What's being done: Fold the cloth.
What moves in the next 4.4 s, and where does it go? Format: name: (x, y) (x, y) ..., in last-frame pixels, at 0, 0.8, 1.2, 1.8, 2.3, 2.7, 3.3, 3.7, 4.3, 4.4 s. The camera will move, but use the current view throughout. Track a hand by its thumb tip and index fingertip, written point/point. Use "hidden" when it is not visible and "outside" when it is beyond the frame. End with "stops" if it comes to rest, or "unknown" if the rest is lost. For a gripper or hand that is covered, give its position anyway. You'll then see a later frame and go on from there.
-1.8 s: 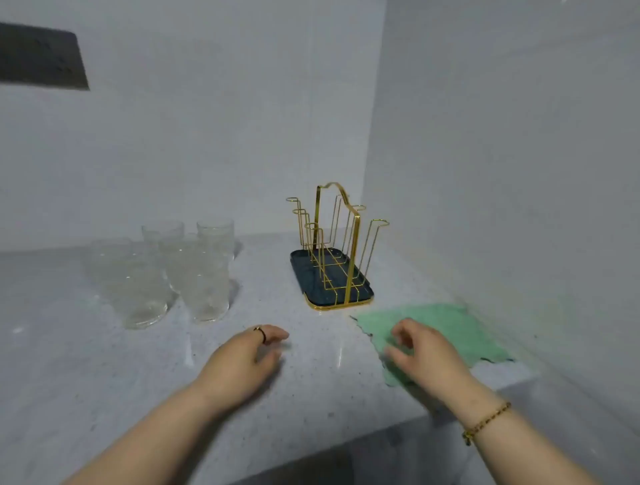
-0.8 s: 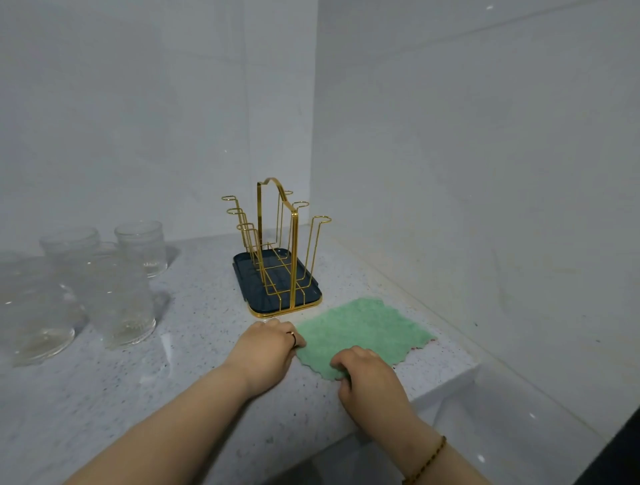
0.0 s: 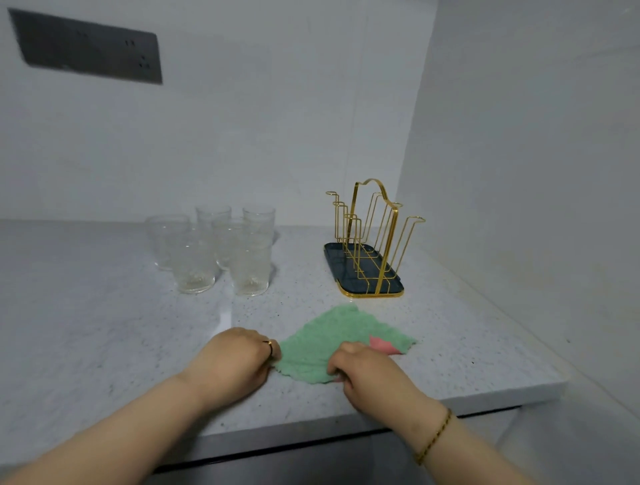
pink and green cloth: (336, 340) (350, 345) (357, 339) (357, 332) (321, 326) (310, 322) (308, 348) (314, 331) (311, 326) (310, 326)
left hand: (257, 386)/(269, 382) (328, 310)/(331, 315) (337, 304)/(341, 305) (340, 364)/(343, 365) (290, 364)/(308, 350) (299, 338)/(308, 335) (295, 400)/(307, 364) (292, 309)/(294, 303) (308, 335)/(310, 324) (304, 352)/(310, 321)
right hand: (343, 364)/(324, 359) (387, 327)/(374, 320) (405, 309)/(394, 302) (374, 339)/(364, 328) (341, 355)/(327, 332) (336, 337)/(325, 330) (334, 370)/(321, 370) (340, 319)/(326, 316) (313, 346)/(308, 317) (311, 348)/(306, 315)

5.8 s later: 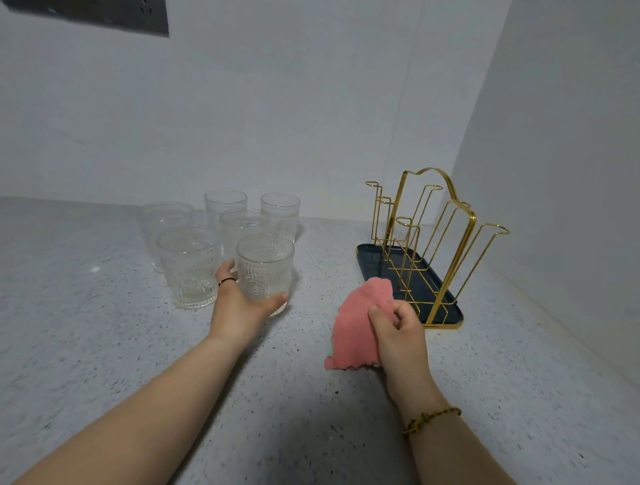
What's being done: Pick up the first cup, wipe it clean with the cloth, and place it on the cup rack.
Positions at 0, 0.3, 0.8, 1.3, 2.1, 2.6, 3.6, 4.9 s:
pink and green cloth: (358, 325) (355, 324) (306, 296) (301, 287) (291, 280) (310, 288) (295, 294) (287, 301)
clear embossed glass cup: (265, 272) (266, 276) (255, 294) (263, 297) (257, 292) (269, 283) (251, 284) (243, 274)
left hand: (286, 294)/(236, 256) (288, 294)/(240, 264) (269, 278)/(252, 279) (280, 294)/(274, 294) (267, 293)/(274, 295) (254, 271)/(261, 280) (252, 271)/(275, 281) (250, 281)/(260, 289)
right hand: (367, 303)/(371, 313) (362, 301)/(364, 312) (309, 271)/(303, 284) (289, 276)/(291, 256) (277, 287)/(284, 257) (293, 288)/(298, 268) (281, 289)/(278, 282) (270, 298)/(271, 285)

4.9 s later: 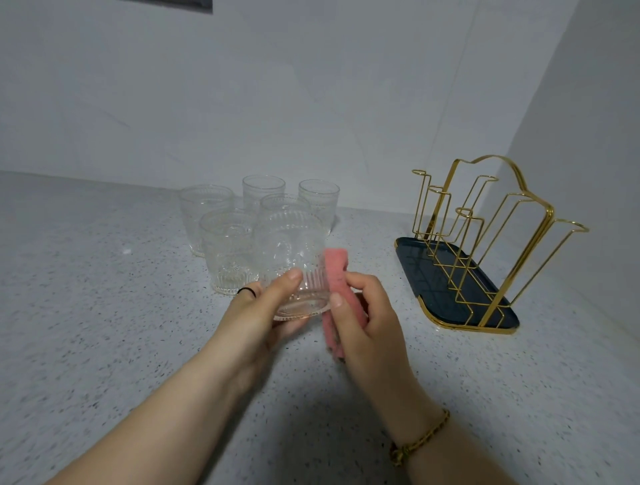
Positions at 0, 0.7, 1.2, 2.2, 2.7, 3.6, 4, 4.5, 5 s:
pink and green cloth: (339, 295) (337, 282) (344, 296) (351, 278) (356, 286) (346, 279) (361, 295) (346, 282) (350, 282)
clear embossed glass cup: (293, 263) (305, 269) (304, 262) (311, 266) (312, 260) (310, 272) (319, 275) (313, 275) (312, 267)
left hand: (302, 271)/(305, 280) (330, 288)/(304, 279) (294, 275)/(314, 283) (327, 297)/(321, 281) (309, 280)/(311, 274) (311, 288)/(329, 288) (311, 281)/(335, 288) (311, 284)/(323, 284) (329, 305)/(320, 272)
right hand: (322, 290)/(321, 276) (325, 298)/(320, 256) (322, 301)/(328, 269) (335, 290)/(350, 253) (335, 287)/(341, 250) (331, 289)/(336, 245) (342, 286)/(349, 258) (330, 294)/(332, 253) (336, 291)/(335, 252)

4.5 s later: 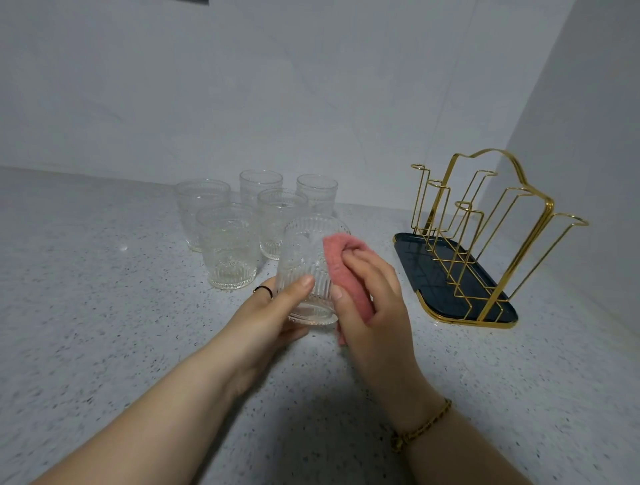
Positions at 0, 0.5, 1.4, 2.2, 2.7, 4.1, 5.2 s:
pink and green cloth: (346, 275) (350, 276) (357, 278) (331, 310) (333, 309) (322, 312) (330, 317)
clear embossed glass cup: (312, 269) (311, 261) (307, 265) (319, 302) (336, 305) (322, 316) (332, 313)
left hand: (311, 277)/(322, 278) (329, 298)/(319, 266) (329, 306)/(316, 270) (292, 277)/(312, 290) (304, 312)/(319, 262) (317, 297)/(322, 299) (307, 320)/(322, 280)
right hand: (329, 288)/(332, 247) (336, 284)/(334, 245) (338, 285)/(351, 233) (314, 343)/(324, 331) (344, 303)/(311, 288) (295, 361)/(283, 323) (334, 322)/(295, 295)

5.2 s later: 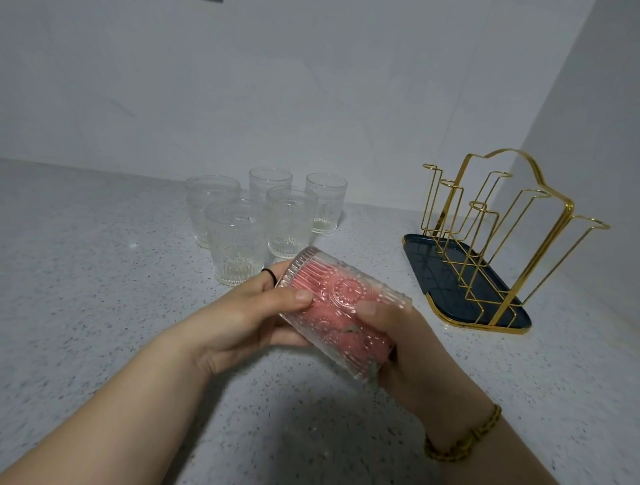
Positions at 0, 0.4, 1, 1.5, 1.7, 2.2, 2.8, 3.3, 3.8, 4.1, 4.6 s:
pink and green cloth: (340, 314) (351, 304) (409, 282) (362, 287) (376, 296) (361, 310) (370, 309) (370, 306) (366, 307) (366, 311) (373, 312)
clear embossed glass cup: (342, 311) (316, 289) (313, 279) (306, 278) (323, 296) (327, 301) (332, 297) (323, 303) (321, 306) (314, 307) (327, 298)
left hand: (317, 316)/(332, 277) (305, 295)/(308, 268) (295, 279)/(307, 269) (299, 269)/(309, 266) (308, 292)/(326, 281) (327, 272)/(320, 287) (307, 268)/(328, 275) (306, 262)/(329, 274) (303, 258)/(326, 270) (287, 246)/(324, 266) (295, 254)/(329, 267)
right hand: (345, 320)/(304, 291) (328, 300)/(332, 282) (426, 260)/(419, 260) (363, 265)/(357, 264) (355, 281)/(369, 258) (361, 281)/(348, 285) (366, 275)/(358, 288) (357, 276)/(359, 277) (354, 277)/(356, 280) (352, 279)/(351, 283) (361, 274)/(356, 288)

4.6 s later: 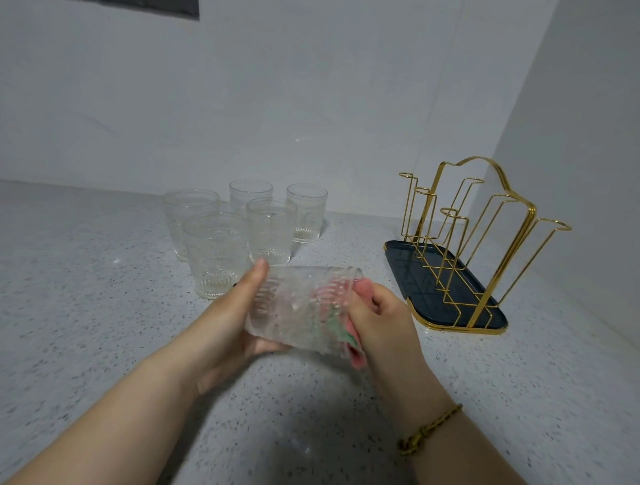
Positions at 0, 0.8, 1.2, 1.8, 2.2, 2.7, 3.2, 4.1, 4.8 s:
pink and green cloth: (350, 320) (346, 317) (348, 311) (359, 307) (347, 327) (349, 305) (311, 346) (330, 335) (344, 317)
clear embossed glass cup: (304, 309) (298, 318) (301, 313) (289, 287) (298, 269) (297, 294) (268, 257) (284, 261) (297, 287)
left hand: (269, 266)/(306, 277) (276, 270)/(301, 286) (272, 267)/(312, 282) (267, 265)/(277, 260) (295, 272)/(273, 247) (307, 308)/(292, 282) (307, 265)/(250, 250) (311, 293)/(285, 259) (310, 310)/(269, 268)
right hand: (338, 283)/(333, 297) (331, 285)/(334, 288) (339, 283)/(339, 285) (347, 282)/(339, 274) (344, 277)/(316, 281) (346, 286)/(331, 266) (311, 309)/(284, 302) (330, 294)/(302, 290) (341, 289)/(326, 279)

